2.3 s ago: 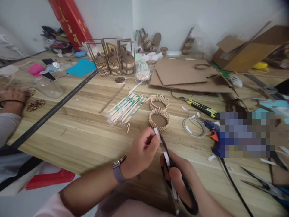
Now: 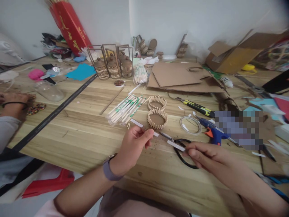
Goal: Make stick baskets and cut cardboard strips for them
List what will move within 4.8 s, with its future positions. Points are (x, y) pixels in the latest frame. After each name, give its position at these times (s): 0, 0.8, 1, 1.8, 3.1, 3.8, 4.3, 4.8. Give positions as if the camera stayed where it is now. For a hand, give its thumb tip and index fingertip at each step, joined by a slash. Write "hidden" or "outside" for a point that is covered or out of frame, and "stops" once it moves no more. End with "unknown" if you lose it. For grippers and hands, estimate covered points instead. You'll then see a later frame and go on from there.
narrow brown cardboard strip: (162, 137) (152, 126) (149, 124) (153, 134) (143, 138) stops
white tape backing piece: (176, 145) (156, 129) (150, 125) (145, 131) (149, 139) stops
left hand: (155, 129)/(150, 138) (152, 124)/(147, 132) (156, 124)/(152, 128) (163, 138)/(158, 142) (163, 142)/(162, 150) (164, 142)/(161, 151) stops
right hand: (184, 149)/(188, 162) (171, 135)/(176, 147) (170, 133)/(176, 147) (167, 139)/(167, 148) (167, 140)/(165, 145) stops

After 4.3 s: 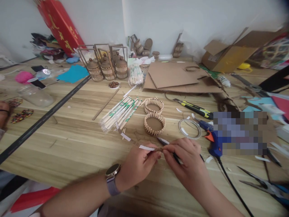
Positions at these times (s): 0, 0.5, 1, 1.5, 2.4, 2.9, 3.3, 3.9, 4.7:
narrow brown cardboard strip: (139, 146) (140, 145) (139, 145) (140, 146) (145, 136) (145, 147) (144, 148) (142, 144) (142, 145)
white tape backing piece: (146, 148) (146, 147) (146, 146) (148, 149) (136, 133) hidden hidden hidden hidden
left hand: (161, 151)/(158, 162) (162, 151)/(158, 163) (161, 151)/(158, 161) (161, 153)/(158, 162) (157, 139)/(153, 148) (163, 156)/(160, 152) (160, 152)/(161, 155) (157, 151)/(156, 154) (157, 152)/(160, 155)
right hand: (165, 149)/(163, 153) (165, 148)/(164, 153) (165, 150)/(162, 152) (165, 149)/(164, 154) (177, 138)/(170, 137) (165, 150)/(165, 158) (163, 152)/(165, 162) (165, 150)/(163, 153) (164, 150)/(161, 153)

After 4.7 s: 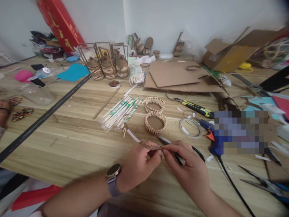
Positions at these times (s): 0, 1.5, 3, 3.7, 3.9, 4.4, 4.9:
narrow brown cardboard strip: (144, 144) (144, 143) (150, 142) (152, 140) (151, 139) (153, 143) (153, 147)
white tape backing piece: hidden hidden (163, 151) (162, 145) (160, 144) (162, 147) (167, 146)
left hand: (158, 151)/(161, 154) (158, 150)/(161, 153) (165, 147)/(160, 157) (157, 141)/(153, 148) (155, 139)/(151, 146) (161, 146)/(160, 153) (164, 152)/(166, 159)
right hand: (165, 149)/(163, 152) (166, 147)/(162, 153) (172, 154)/(176, 164) (173, 148)/(177, 155) (172, 145)/(171, 146) (165, 148)/(163, 149) (168, 150)/(167, 152)

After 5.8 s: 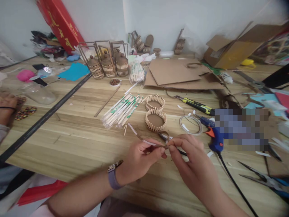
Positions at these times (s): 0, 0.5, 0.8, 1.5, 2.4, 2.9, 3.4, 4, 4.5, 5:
narrow brown cardboard strip: (154, 144) (158, 134) (156, 134) (158, 136) (169, 134) (180, 141) (173, 131) (162, 127) stops
white tape backing piece: (168, 142) (196, 140) (141, 181) stops
left hand: (165, 149)/(167, 152) (156, 134)/(153, 139) (156, 134)/(153, 140) (159, 140)/(155, 142) (153, 132)/(148, 131) (155, 144)/(156, 145) (160, 139)/(160, 145) (159, 139)/(161, 142) (158, 140)/(160, 147) (159, 142)/(160, 147)
right hand: (171, 145)/(169, 151) (203, 137)/(199, 144) (191, 150)/(180, 156) (175, 143)/(175, 151) (204, 136)/(204, 141) (210, 136)/(209, 139) (206, 113)/(206, 112) (162, 134)/(160, 136) (162, 136)/(160, 140) (165, 135)/(162, 141)

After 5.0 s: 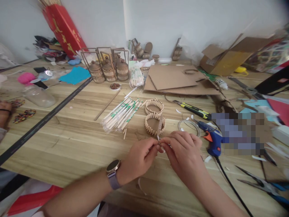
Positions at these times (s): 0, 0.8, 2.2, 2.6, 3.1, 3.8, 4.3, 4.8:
narrow brown cardboard strip: (159, 130) (159, 130) (166, 135) (162, 135) (155, 138) (154, 139) stops
left hand: (158, 146)/(160, 152) (158, 147)/(159, 155) (159, 146)/(160, 154) (163, 145)/(164, 147) (157, 144)/(156, 145) (156, 144)/(154, 148) (158, 145)/(157, 149) (159, 146)/(158, 152)
right hand: (164, 139)/(161, 146) (164, 140)/(161, 145) (181, 131)/(180, 135) (182, 130)/(181, 132) (159, 147)/(162, 155) (162, 147)/(161, 153) (164, 144)/(162, 145) (164, 145)/(161, 146)

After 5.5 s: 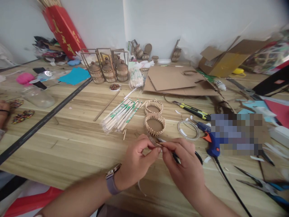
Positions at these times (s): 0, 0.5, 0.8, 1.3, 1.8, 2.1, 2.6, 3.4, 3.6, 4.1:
narrow brown cardboard strip: (154, 142) (155, 142) (154, 142) (155, 142) (144, 134) (148, 139) (165, 180) (199, 179) (200, 151) (183, 128)
round stick basket with cardboard base: (155, 125) (155, 125) (155, 125) (155, 125) (155, 125) (155, 125) (155, 125) (155, 125) (158, 125) (162, 124)
left hand: (159, 147)/(157, 153) (158, 147)/(156, 152) (159, 148)/(156, 153) (159, 149)/(157, 153) (153, 141)/(152, 143) (156, 150)/(153, 154) (164, 172)/(156, 174) (171, 153)/(169, 152) (161, 139)/(159, 132) (157, 129)/(155, 131)
right hand: (165, 146)/(162, 147) (165, 146)/(161, 146) (165, 146)/(161, 148) (165, 146)/(161, 149) (208, 121)/(207, 131) (211, 121)/(209, 121) (166, 174)/(162, 179) (212, 172)/(206, 177) (205, 151)/(200, 152) (186, 129)/(189, 135)

